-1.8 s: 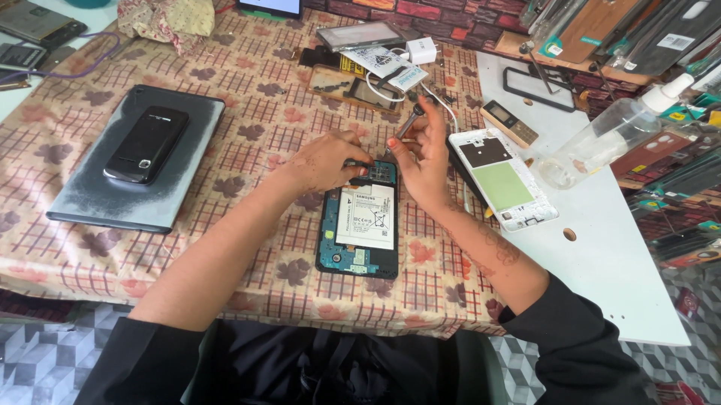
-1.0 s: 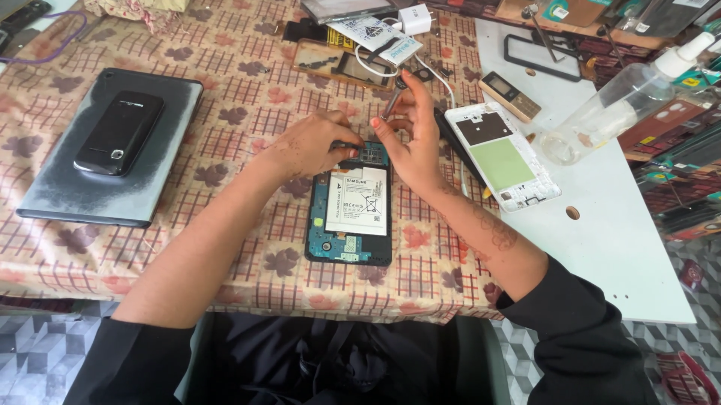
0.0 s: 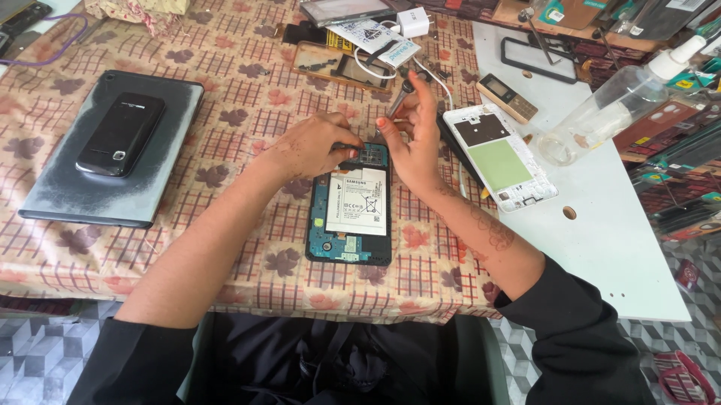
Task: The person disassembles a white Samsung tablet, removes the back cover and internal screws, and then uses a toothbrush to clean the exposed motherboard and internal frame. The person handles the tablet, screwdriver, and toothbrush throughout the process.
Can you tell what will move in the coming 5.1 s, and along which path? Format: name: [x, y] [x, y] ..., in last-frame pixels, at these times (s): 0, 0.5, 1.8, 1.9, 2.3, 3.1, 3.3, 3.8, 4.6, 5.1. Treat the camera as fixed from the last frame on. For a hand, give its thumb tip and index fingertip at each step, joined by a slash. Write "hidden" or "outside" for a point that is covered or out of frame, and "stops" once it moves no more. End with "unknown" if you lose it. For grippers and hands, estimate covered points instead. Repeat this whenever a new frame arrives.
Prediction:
left hand: [351, 157]/[361, 147] [354, 157]/[361, 141] [358, 152]/[360, 147] [358, 151]/[360, 147] [358, 152]/[361, 148] [358, 152]/[361, 150] [358, 151]/[358, 147] [358, 152]/[360, 141] [355, 146]/[356, 140] [339, 137]/[341, 135]
right hand: [379, 120]/[413, 76] [380, 119]/[417, 72] [387, 121]/[408, 76] [385, 119]/[410, 76] [383, 119]/[410, 73] [386, 119]/[411, 75] [389, 119]/[413, 77] [388, 119]/[419, 77] [388, 117]/[424, 74] [392, 113]/[427, 73]

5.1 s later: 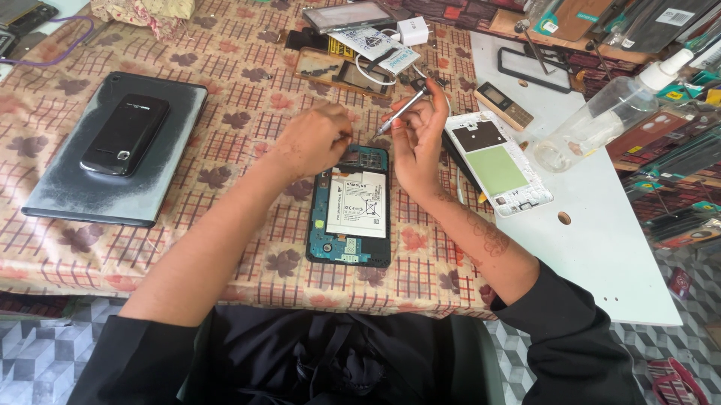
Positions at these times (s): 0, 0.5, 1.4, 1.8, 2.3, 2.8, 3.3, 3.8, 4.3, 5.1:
silver precision screwdriver: [401, 111] [398, 113] [395, 114] [395, 114] [399, 113] [400, 114] [403, 112] [352, 184] [388, 139] [382, 134]
left hand: [343, 141]/[345, 139] [313, 133]/[311, 123] [276, 146]/[265, 137] [279, 148]/[262, 143] [276, 151]/[262, 142] [349, 170]/[344, 127] [349, 167]/[346, 139] [345, 164]/[350, 135] [346, 166]/[350, 132] [344, 168]/[344, 142]
right hand: [395, 119]/[430, 81] [393, 122]/[420, 84] [389, 124]/[412, 85] [391, 125]/[414, 84] [394, 123]/[419, 83] [395, 123]/[421, 85] [398, 122]/[426, 85] [351, 195]/[349, 172] [381, 152]/[390, 116] [373, 147]/[391, 109]

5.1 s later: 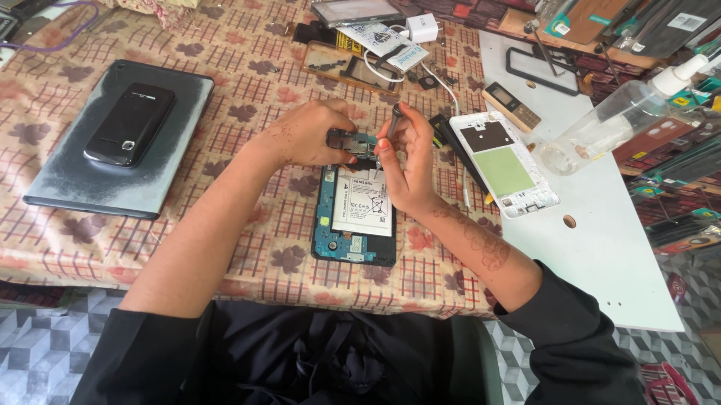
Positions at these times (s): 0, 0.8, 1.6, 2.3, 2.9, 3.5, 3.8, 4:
silver precision screwdriver: [391, 130] [349, 175] [334, 179] [329, 182] [331, 182] stops
left hand: [350, 164]/[350, 138] [345, 162]/[351, 134] [329, 162]/[348, 135] [341, 162]/[346, 139] [344, 162]/[351, 143] [341, 162]/[344, 142] [337, 163]/[344, 142] [335, 161]/[343, 142]
right hand: [381, 143]/[401, 105] [345, 177]/[358, 130] [331, 196]/[332, 134] [329, 197]/[322, 140] [331, 192]/[323, 141] [334, 186]/[333, 139] stops

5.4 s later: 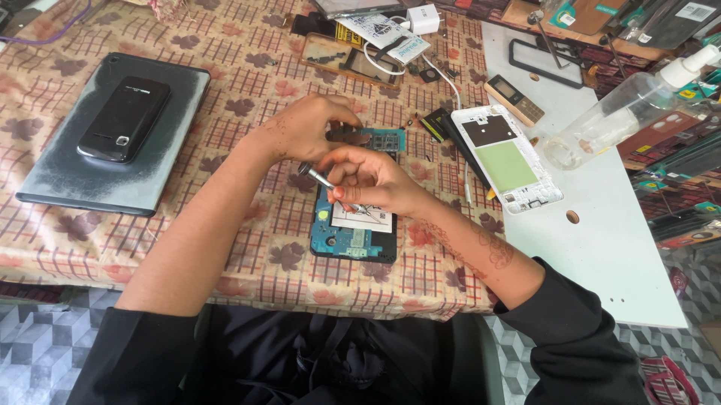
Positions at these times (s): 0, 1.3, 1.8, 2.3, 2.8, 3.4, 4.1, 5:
silver precision screwdriver: [331, 188] [362, 144] [363, 249] [376, 191] [440, 125] [445, 147] stops
blue-green motherboard: [322, 199] [275, 149] [277, 149] [282, 150] [317, 181] [328, 184] [328, 189] [338, 202]
black phone frame with white battery: [358, 214] [358, 214] [360, 184] [379, 128] [389, 117] stops
white phone housing with green panel: [506, 159] [506, 159] [506, 159] [506, 159] [506, 159] [507, 173] [499, 140] [509, 139]
yellow toothbrush: [491, 194] [491, 194] [491, 194] [491, 194] [491, 194] [491, 194] [491, 194] [477, 152]
left hand: [343, 154]/[356, 128] [314, 100]/[331, 72] [309, 95]/[322, 68] [327, 99]/[335, 70] [353, 150]/[360, 124] [357, 158]/[363, 132] [355, 158]/[362, 130] [353, 170]/[357, 140]
right hand: [333, 194]/[320, 173] [335, 156]/[345, 142] [335, 268]/[332, 224] [359, 179]/[377, 176] [426, 127]/[443, 145] [460, 146]/[467, 129] [481, 145]/[492, 131] [486, 160]/[480, 137]

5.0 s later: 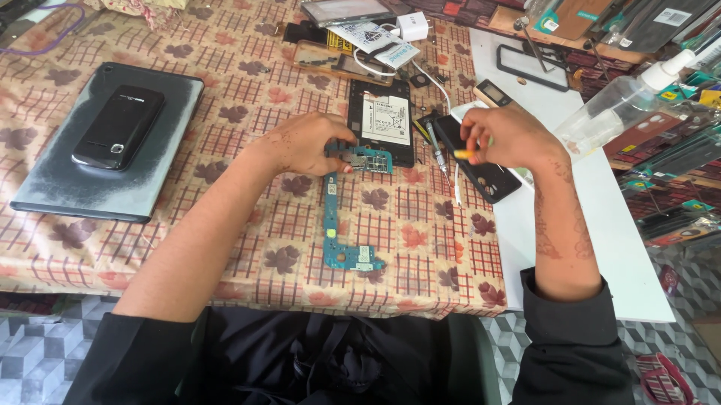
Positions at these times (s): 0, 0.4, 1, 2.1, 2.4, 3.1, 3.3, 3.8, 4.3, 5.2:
blue-green motherboard: [331, 206] [336, 209] [336, 211] [326, 230] stops
yellow toothbrush: [465, 154] [474, 83] [443, 144] [424, 175] [427, 170] [420, 177] [420, 176] [410, 181] [410, 175] [398, 171]
left hand: [346, 174]/[349, 145] [352, 175]/[358, 147] [351, 176]/[360, 149] [349, 195]/[358, 176] [347, 195]/[353, 182] [348, 194]/[351, 182] [348, 195]/[351, 183] [348, 195]/[350, 183] [348, 195]/[352, 183] [348, 193]/[344, 175]
right hand: [475, 162]/[468, 140] [488, 70]/[505, 61] [457, 137]/[460, 113] [470, 184]/[441, 173] [453, 180]/[434, 163] [452, 180]/[434, 168] [449, 180]/[432, 169] [436, 183]/[420, 173] [435, 181]/[421, 170] [429, 178]/[411, 165]

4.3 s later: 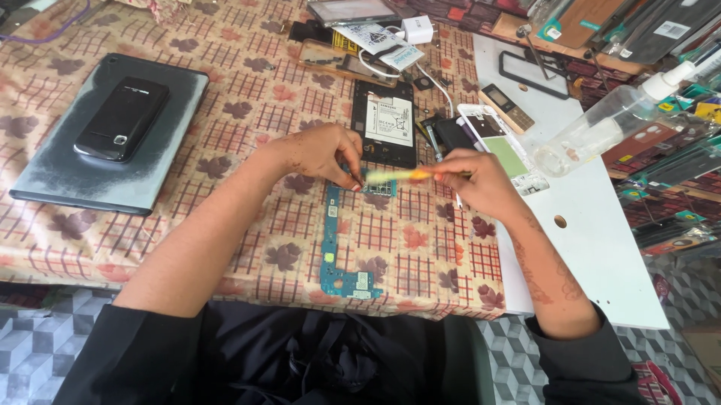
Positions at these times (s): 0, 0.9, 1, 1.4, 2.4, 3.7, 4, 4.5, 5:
yellow toothbrush: [417, 174] [405, 171] [403, 170] [431, 170] [435, 171] [422, 185] [422, 186] [404, 188] [413, 187]
left hand: [352, 193]/[356, 181] [352, 192]/[348, 173] [353, 191]/[347, 170] [353, 192]/[343, 170] [343, 193]/[342, 171] [356, 202]/[366, 177] [354, 201]/[358, 184] [353, 199]/[357, 177] [353, 195]/[355, 176]
right hand: [438, 182]/[425, 171] [433, 179]/[415, 166] [431, 178]/[415, 166] [459, 176]/[439, 165] [456, 177]/[440, 166] [446, 190]/[432, 181] [447, 193]/[434, 184] [432, 193]/[418, 180] [437, 195]/[419, 183]

